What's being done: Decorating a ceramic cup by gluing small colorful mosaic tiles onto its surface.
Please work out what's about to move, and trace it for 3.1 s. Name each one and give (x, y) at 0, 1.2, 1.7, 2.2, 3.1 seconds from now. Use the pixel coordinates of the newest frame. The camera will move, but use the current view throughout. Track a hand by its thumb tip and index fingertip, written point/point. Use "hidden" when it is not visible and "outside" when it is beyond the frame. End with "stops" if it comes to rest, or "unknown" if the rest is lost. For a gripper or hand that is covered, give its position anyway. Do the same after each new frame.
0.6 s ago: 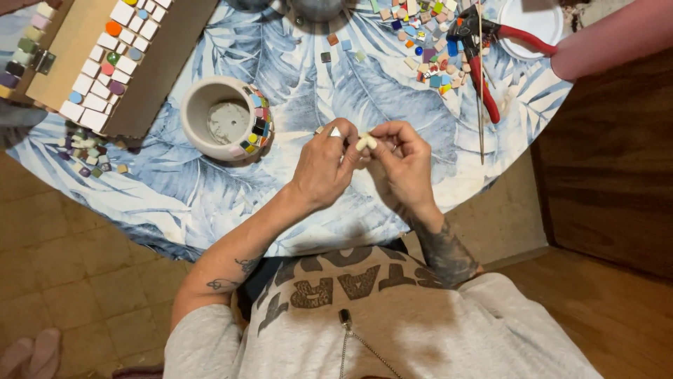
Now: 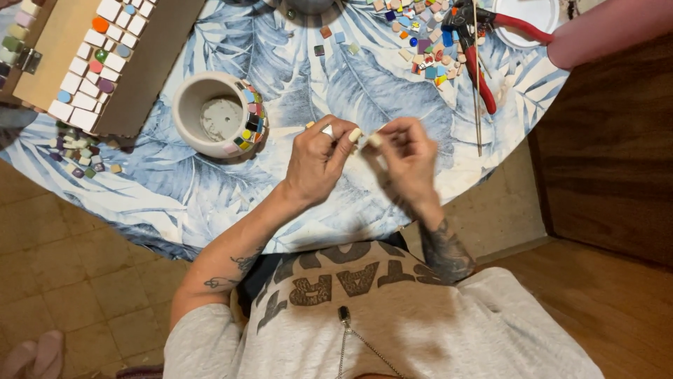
thin wooden stick: (477, 78) (474, 49) hidden hidden (478, 78)
left hand: (354, 131)/(359, 139) (359, 142)/(351, 152) (359, 149)/(353, 154) stops
right hand: (377, 129)/(389, 127) (482, 48)/(489, 46) (432, 23)/(431, 19) (434, 27)/(431, 24) (377, 74)/(369, 65)

